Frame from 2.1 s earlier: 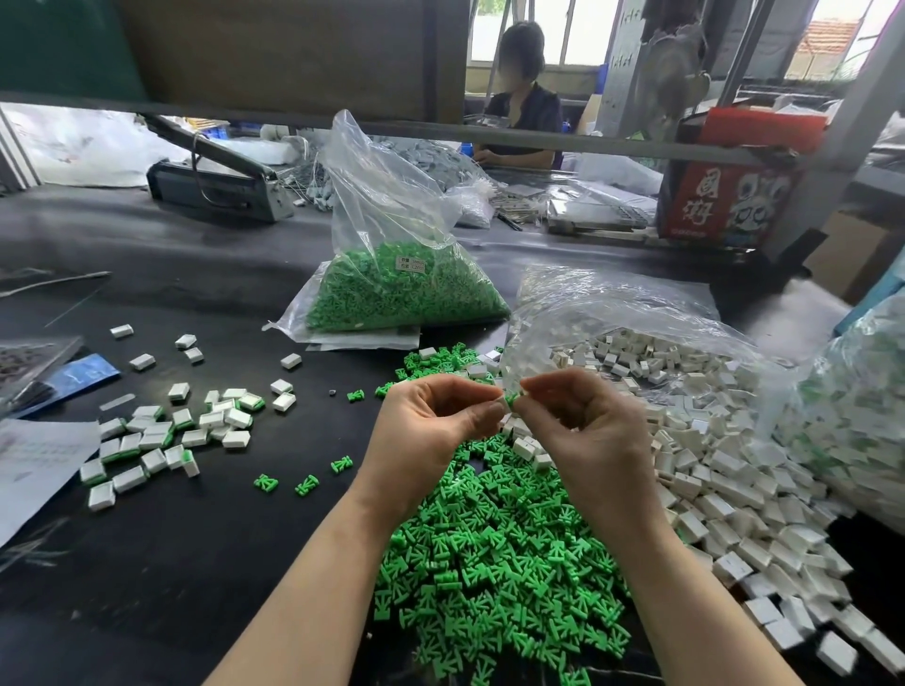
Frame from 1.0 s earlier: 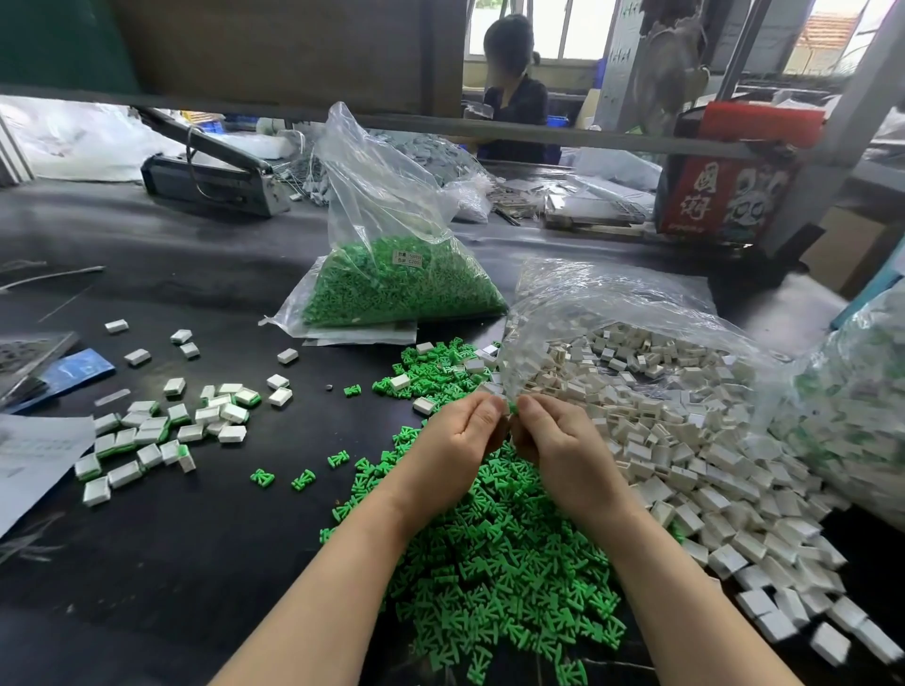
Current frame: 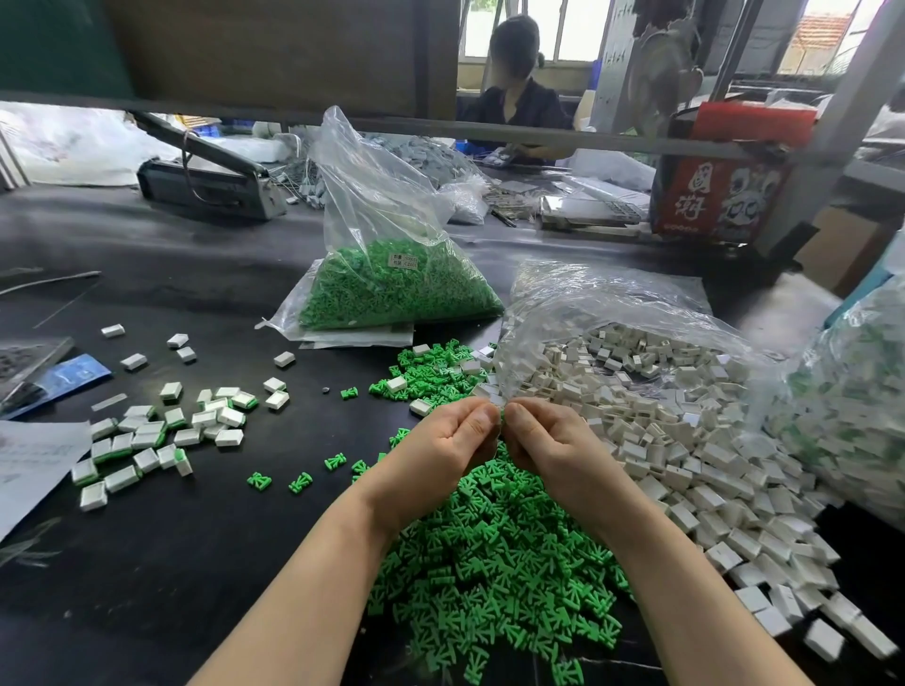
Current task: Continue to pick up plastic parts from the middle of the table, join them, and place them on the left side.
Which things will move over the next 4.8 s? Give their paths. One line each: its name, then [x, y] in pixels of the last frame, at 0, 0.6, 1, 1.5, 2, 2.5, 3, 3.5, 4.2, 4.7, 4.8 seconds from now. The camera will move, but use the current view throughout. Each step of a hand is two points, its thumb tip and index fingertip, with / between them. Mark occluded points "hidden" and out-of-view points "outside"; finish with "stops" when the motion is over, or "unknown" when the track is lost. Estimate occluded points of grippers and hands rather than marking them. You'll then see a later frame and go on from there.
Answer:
white plastic housing with green insert: hidden hidden [503, 393] [503, 390] [503, 399] [504, 381] [518, 384] [511, 385] [498, 389] stops
left hand: [501, 409]/[510, 441] [497, 392]/[515, 423] [496, 385]/[500, 434] [490, 379]/[490, 428] [497, 394]/[502, 441] [500, 378]/[523, 404] [517, 398]/[536, 370] [509, 389]/[513, 373] [495, 395]/[502, 376] [497, 398]/[507, 379] [499, 401]/[513, 379]
right hand: [498, 405]/[488, 442] [503, 391]/[494, 430] [518, 379]/[502, 436] [511, 386]/[490, 421] [506, 411]/[497, 421] [524, 381]/[496, 396] [524, 377]/[494, 401] [519, 382]/[489, 395] [504, 399]/[481, 398] [501, 398]/[489, 398] [507, 400]/[496, 402]

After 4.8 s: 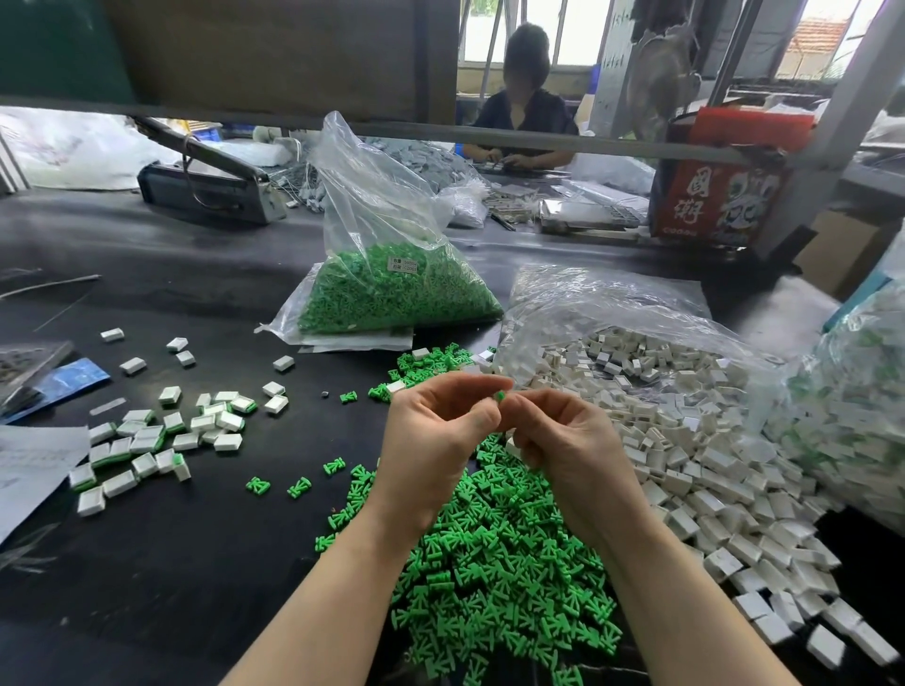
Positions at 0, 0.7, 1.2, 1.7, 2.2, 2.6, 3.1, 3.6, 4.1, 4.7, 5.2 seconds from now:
white plastic housing with green insert: [498, 397] [494, 399] hidden hidden hidden hidden [517, 391] [430, 366] [342, 388] [251, 411] [251, 411]
white plastic housing: hidden hidden hidden hidden hidden hidden hidden hidden hidden [534, 446] [501, 397]
left hand: [498, 406]/[512, 384] [494, 407]/[491, 389] [503, 420]/[489, 402] [501, 422]/[482, 402] [500, 422]/[484, 403] [500, 421]/[486, 402] [511, 401]/[497, 377] [433, 368]/[432, 361] [268, 390]/[273, 379] [415, 375]/[430, 370] [512, 415]/[514, 387]
right hand: [506, 405]/[495, 406] [491, 400]/[473, 435] [503, 395]/[490, 453] [502, 399]/[496, 453] [501, 397]/[497, 453] [504, 395]/[497, 454] [530, 379]/[508, 446] [530, 379]/[512, 446] [530, 422]/[539, 434] [520, 445]/[515, 434] [507, 416]/[504, 396]

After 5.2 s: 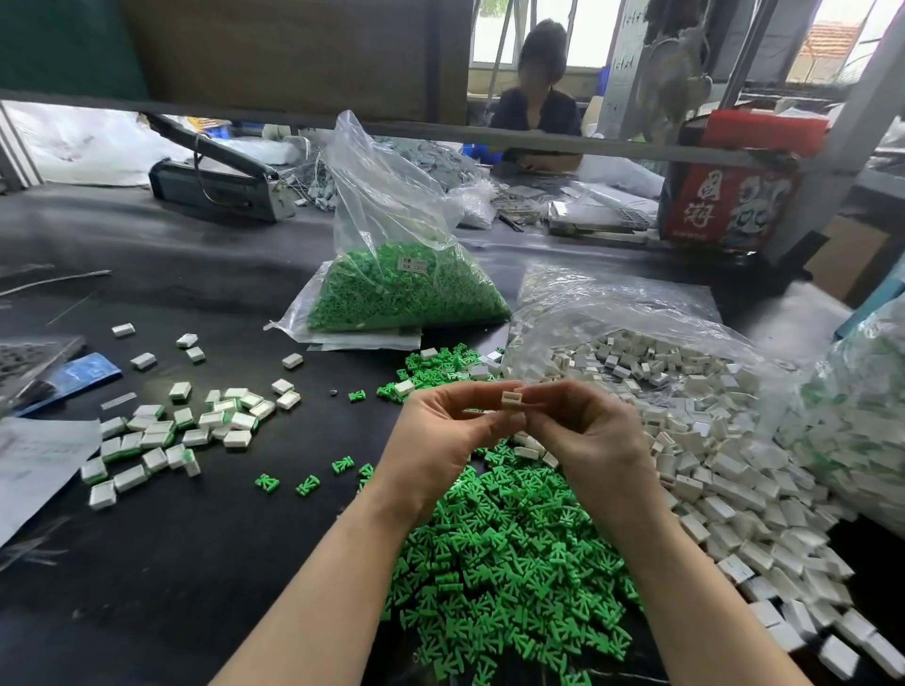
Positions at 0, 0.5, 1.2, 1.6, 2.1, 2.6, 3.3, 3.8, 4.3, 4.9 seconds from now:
white plastic housing: [512, 399] [478, 386] [501, 389] [513, 398] [512, 400] [509, 401] hidden hidden hidden [510, 389]
left hand: [524, 418]/[525, 389] [493, 394]/[480, 383] [507, 403]/[510, 375] [522, 408]/[517, 396] [523, 410]/[519, 403] [513, 411]/[512, 397] [522, 410]/[534, 437] [516, 417]/[542, 435] [522, 408]/[525, 426] [509, 392]/[529, 368]
right hand: [518, 418]/[516, 398] [472, 486]/[473, 474] [543, 398]/[537, 379] [544, 396]/[540, 380] [525, 397]/[532, 382] [519, 400]/[519, 393] [529, 403]/[533, 443] [517, 413]/[512, 449] [515, 440]/[521, 439] [554, 371]/[489, 416]

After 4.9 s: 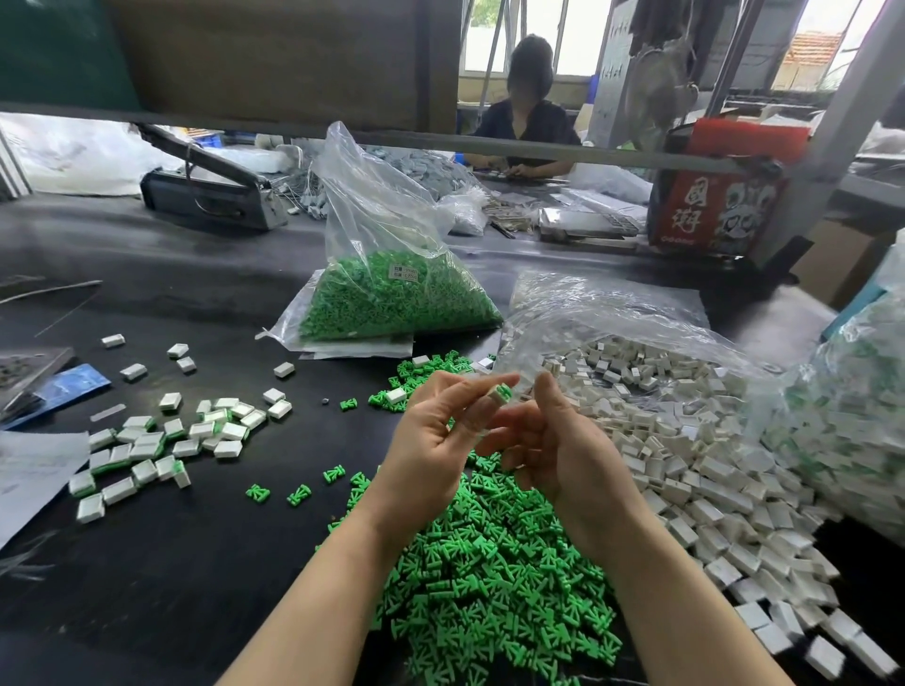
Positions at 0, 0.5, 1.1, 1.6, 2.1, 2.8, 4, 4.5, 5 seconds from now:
white plastic housing: [499, 396] [503, 400] [493, 396] [490, 406] [499, 409] hidden [500, 398] [265, 400] [276, 432]
green plastic clip: [505, 390] [508, 397] [497, 403] [495, 408] hidden hidden [501, 384] hidden hidden
left hand: [498, 399]/[517, 374] [504, 400]/[509, 394] [490, 409]/[506, 383] [493, 414]/[508, 395] [504, 423]/[519, 399] [506, 423]/[521, 401] [504, 400]/[504, 386] [266, 403]/[279, 389] [375, 389]/[383, 388]
right hand: [541, 378]/[479, 423] [518, 394]/[481, 416] [498, 407]/[481, 426] [493, 407]/[460, 411] [498, 407]/[470, 419] [499, 407]/[469, 418] [513, 399]/[492, 437] [530, 425]/[531, 453] [479, 477]/[484, 452]

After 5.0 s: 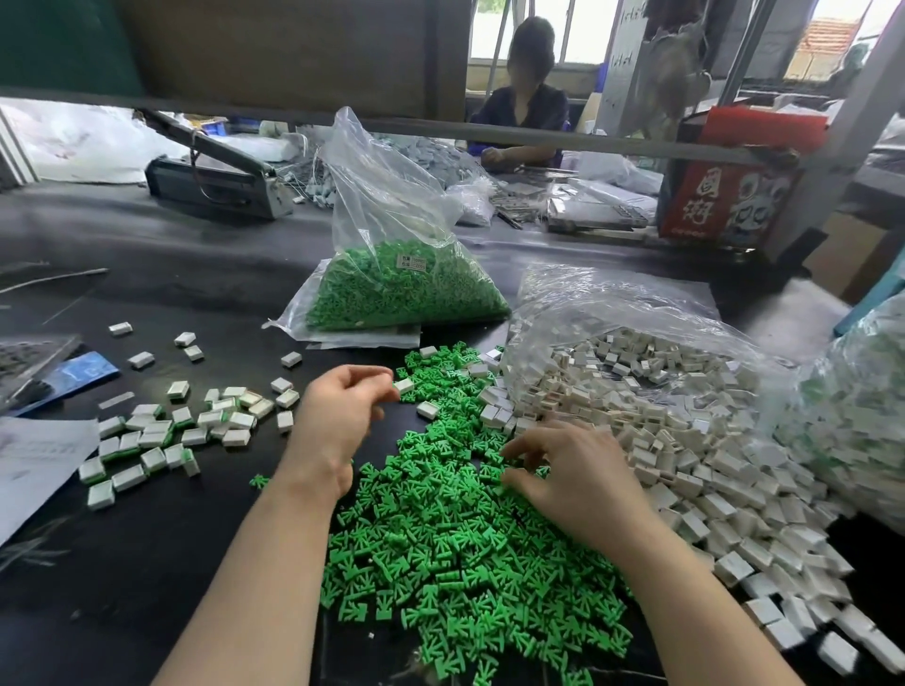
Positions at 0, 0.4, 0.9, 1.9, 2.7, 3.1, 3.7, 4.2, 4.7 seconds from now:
white plastic housing: hidden hidden [547, 453] [484, 389] [500, 400] [510, 401] [515, 403] [515, 399] [503, 391]
green plastic clip: hidden hidden hidden hidden [526, 399] [533, 394] [531, 390] [525, 392] [512, 387]
left hand: [384, 379]/[392, 378] [497, 470]/[482, 433] [506, 459]/[501, 450] [495, 401]/[498, 378] [507, 403]/[502, 386] [520, 402]/[511, 396] [524, 402]/[516, 399] [518, 405]/[512, 401] [510, 395]/[501, 396]
right hand: [489, 469]/[494, 443] [514, 441]/[516, 417] [516, 438]/[520, 431] [465, 485]/[466, 469] [524, 408]/[532, 393] [539, 393]/[544, 384] [544, 395]/[543, 383] [532, 396]/[538, 385] [514, 382]/[519, 381]

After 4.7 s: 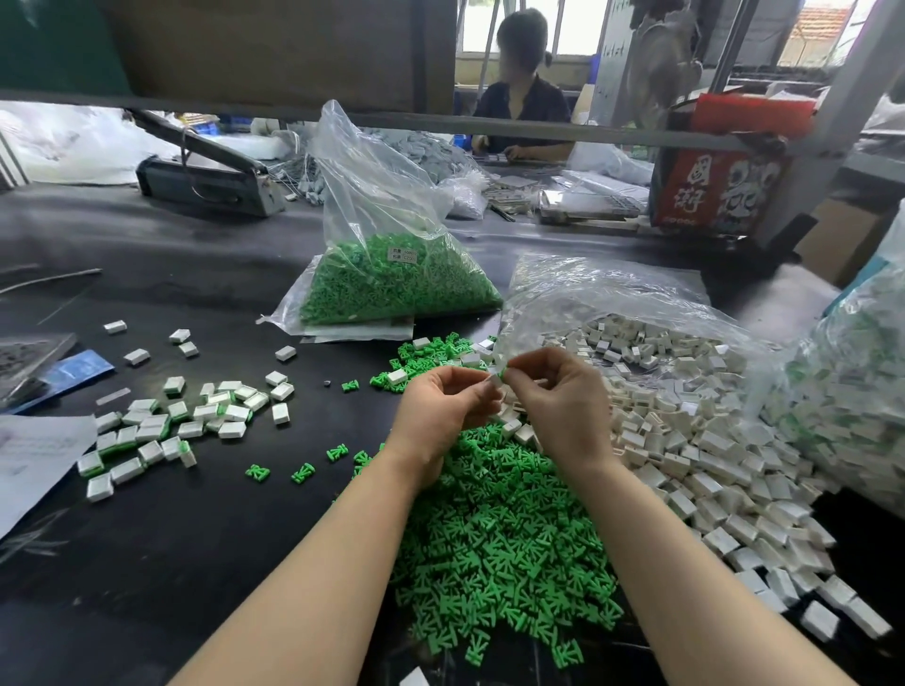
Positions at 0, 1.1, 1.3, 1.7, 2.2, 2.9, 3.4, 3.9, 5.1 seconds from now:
white plastic housing: [493, 378] [489, 359] [490, 360] [489, 358] [494, 361] [485, 360] [480, 362] [483, 366] hidden
green plastic clip: [502, 373] [500, 358] [501, 358] [499, 354] [502, 359] [493, 357] [488, 361] [487, 369] [503, 358]
left hand: [500, 381]/[491, 383] [491, 369]/[492, 357] [488, 370]/[490, 354] [490, 366]/[491, 354] [493, 372]/[490, 358] [486, 365]/[487, 357] [482, 365]/[482, 347] [479, 371]/[479, 340] [497, 365]/[500, 356]
right hand: [503, 369]/[508, 367] [505, 362]/[507, 347] [506, 362]/[508, 349] [504, 366]/[507, 348] [504, 367]/[507, 359] [498, 366]/[499, 354] [493, 366]/[496, 359] [489, 378]/[499, 378] [509, 352]/[506, 377]

